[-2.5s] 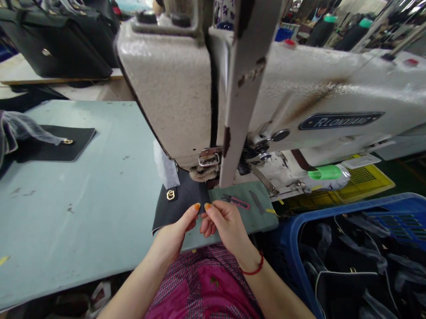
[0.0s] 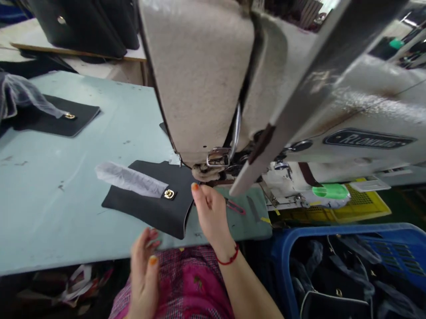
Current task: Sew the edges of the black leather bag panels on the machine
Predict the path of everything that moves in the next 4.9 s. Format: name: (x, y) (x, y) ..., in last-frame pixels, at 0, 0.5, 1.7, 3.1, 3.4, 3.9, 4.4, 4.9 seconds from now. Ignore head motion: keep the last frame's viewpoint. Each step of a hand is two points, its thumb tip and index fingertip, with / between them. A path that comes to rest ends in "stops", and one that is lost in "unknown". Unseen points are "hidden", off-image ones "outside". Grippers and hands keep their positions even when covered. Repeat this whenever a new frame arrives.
black leather bag panel with wrapped handle: (153, 197) (160, 200) (147, 199) (149, 180) (130, 184) (128, 185) (130, 182) (128, 185)
left hand: (154, 251)/(148, 226) (174, 211)/(186, 170) (182, 200)/(183, 174) (163, 179)/(163, 183) (191, 189)/(194, 199) (200, 179)/(195, 187) (198, 176)/(191, 188) (198, 175)/(195, 186)
right hand: (195, 186)/(203, 207) (195, 187)/(202, 206) (203, 215)/(197, 234) (200, 176)/(190, 190) (201, 176)/(191, 192) (205, 188)/(192, 205) (196, 207)/(184, 226) (192, 214)/(182, 231)

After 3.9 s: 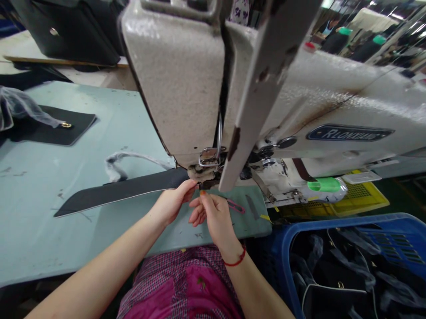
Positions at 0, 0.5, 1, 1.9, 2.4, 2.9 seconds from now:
black leather bag panel with wrapped handle: (126, 190) (128, 186) (126, 190) (125, 218) (136, 222) (162, 250)
left hand: (198, 180)/(193, 189) (196, 178)/(189, 189) (195, 176)/(193, 188) (179, 200)/(186, 219) (193, 174)/(193, 170) unknown
right hand: (203, 189)/(191, 207) (195, 208)/(184, 227) (192, 215)/(183, 233) (202, 193)/(190, 198) (183, 182)/(184, 201) (189, 188)/(197, 205)

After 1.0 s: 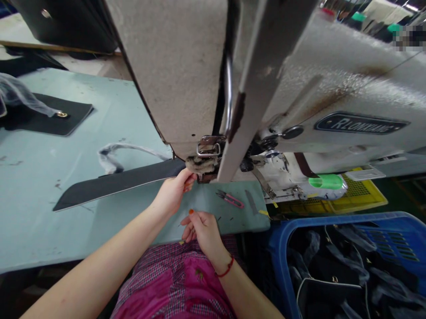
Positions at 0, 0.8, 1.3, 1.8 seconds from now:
black leather bag panel with wrapped handle: (123, 182) (121, 210) (133, 215) (159, 242)
left hand: (194, 170)/(191, 182) (178, 193)/(184, 212) (192, 168)/(192, 164) unknown
right hand: (190, 209)/(181, 226) (200, 187)/(189, 192) (182, 175)/(183, 195) (187, 181)/(195, 199)

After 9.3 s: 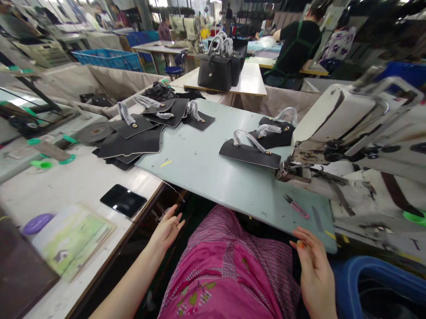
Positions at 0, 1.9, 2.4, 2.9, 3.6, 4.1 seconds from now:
black leather bag panel with wrapped handle: (123, 162) (123, 162) (189, 156) (202, 167) (191, 162) (213, 171)
black leather bag panel, plain side showing: (131, 143) (133, 141) (195, 131) (205, 147) (201, 145) (164, 125)
left hand: (179, 223)/(177, 206) (144, 149)/(146, 143) (191, 131)/(190, 125) (196, 163)/(204, 151) (175, 135)/(178, 134) (152, 126)/(151, 125)

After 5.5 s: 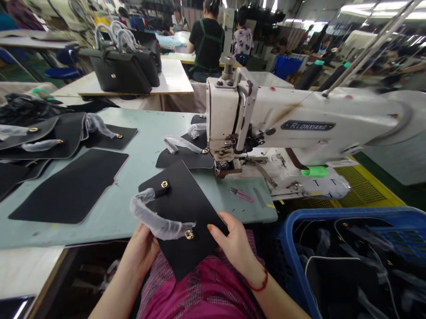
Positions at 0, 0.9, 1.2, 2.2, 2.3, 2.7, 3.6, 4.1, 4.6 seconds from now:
black leather bag panel with wrapped handle: (183, 215) (183, 210) (185, 211) (199, 171) (199, 171) (199, 166) (194, 167) (195, 168) (189, 154)
left hand: (161, 215)/(159, 209) (169, 228)/(162, 219) (187, 244)/(194, 238) (208, 161)/(207, 161) (209, 160)/(208, 159) (208, 164)/(208, 167) (206, 167)/(205, 168) stops
right hand: (209, 226)/(206, 220) (222, 216)/(225, 234) (212, 220)/(218, 238) (216, 171)/(207, 183) (216, 171)/(207, 182) (214, 172)/(207, 182) (213, 170)/(205, 183) (212, 169)/(204, 181) (213, 170)/(208, 183)

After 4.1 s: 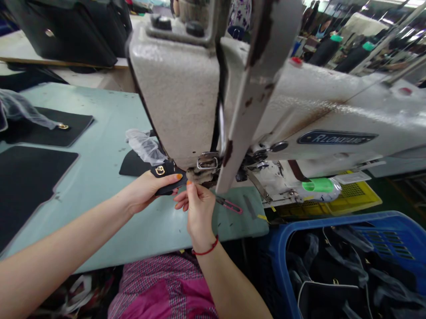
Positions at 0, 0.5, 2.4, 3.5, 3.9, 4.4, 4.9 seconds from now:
black leather bag panel with wrapped handle: (134, 165) (134, 165) (147, 146) hidden hidden hidden hidden
black leather bag panel with wrapped handle: (168, 176) (159, 159) (156, 201) (158, 199) (145, 195) (141, 203) (143, 209)
pink thread snips: (230, 205) (230, 205) (225, 213) (233, 195) stops
left hand: (182, 177)/(181, 179) (182, 181)/(179, 183) (161, 153)/(171, 143) (159, 174)/(171, 166) (166, 240)/(157, 223) (165, 212)/(177, 201) (167, 214)/(176, 205)
right hand: (191, 181)/(179, 199) (191, 182)/(184, 201) (221, 214)/(221, 206) (215, 201)/(209, 196) (203, 200)/(203, 203) (198, 197)/(203, 212) (199, 196)/(206, 212)

